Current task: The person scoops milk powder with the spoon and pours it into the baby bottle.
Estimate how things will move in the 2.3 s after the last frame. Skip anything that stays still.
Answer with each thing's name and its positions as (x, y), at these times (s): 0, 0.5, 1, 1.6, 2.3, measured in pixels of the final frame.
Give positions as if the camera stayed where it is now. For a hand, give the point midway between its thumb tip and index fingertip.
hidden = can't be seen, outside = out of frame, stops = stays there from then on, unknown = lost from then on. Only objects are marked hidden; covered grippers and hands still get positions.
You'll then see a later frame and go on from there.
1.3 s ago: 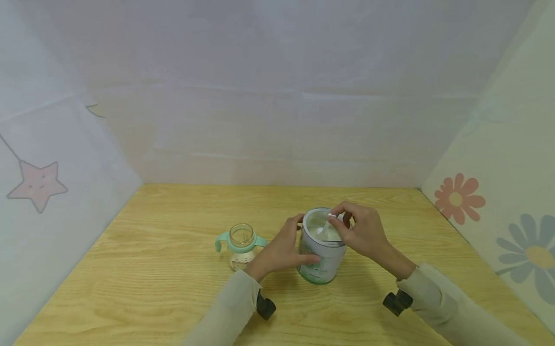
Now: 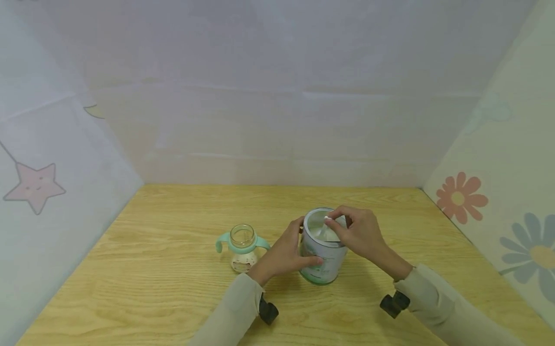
white plastic measuring spoon: (323, 229) (323, 231) (323, 232) (330, 226) (335, 223)
right hand: (333, 223) (331, 225) (329, 228) (336, 216) (343, 208)

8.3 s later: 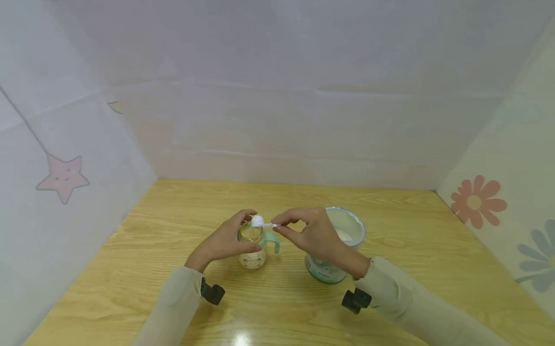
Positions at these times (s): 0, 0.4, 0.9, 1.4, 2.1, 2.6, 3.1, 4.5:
white plastic measuring spoon: (264, 224) (275, 219) (295, 214) (306, 214) (329, 212) (334, 214) (336, 220) (341, 231)
left hand: (265, 230) (268, 226) (276, 221) (284, 218) (304, 221) (318, 225) (325, 230) (328, 234)
right hand: (279, 228) (289, 223) (310, 215) (323, 210) (347, 205) (350, 209) (350, 213) (349, 226)

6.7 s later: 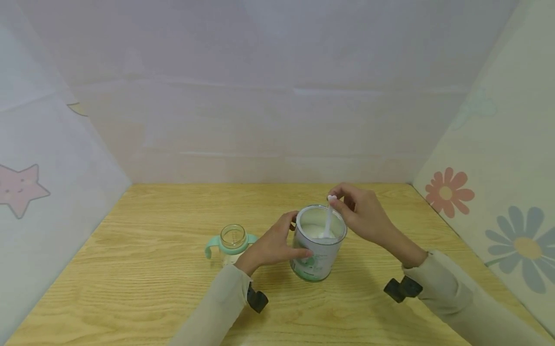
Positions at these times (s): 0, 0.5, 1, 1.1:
white plastic measuring spoon: (329, 219) (329, 213) (324, 206) (323, 205)
right hand: (335, 202) (335, 193) (331, 183) (329, 182)

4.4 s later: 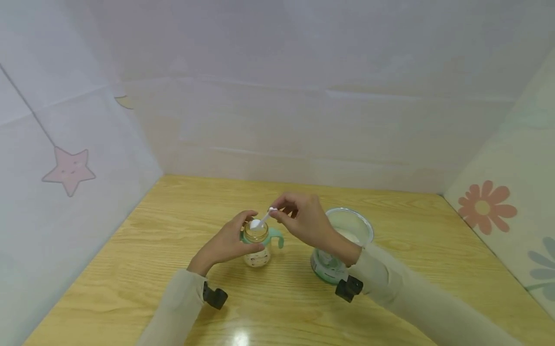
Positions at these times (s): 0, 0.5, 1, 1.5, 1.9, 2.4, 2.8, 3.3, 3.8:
white plastic measuring spoon: (263, 218) (263, 223) (264, 230) (263, 229) (273, 221) (297, 211) (324, 210) (350, 216) (349, 227)
right hand: (276, 213) (278, 227) (281, 239) (283, 238) (293, 225) (317, 215) (347, 211) (372, 211) (366, 219)

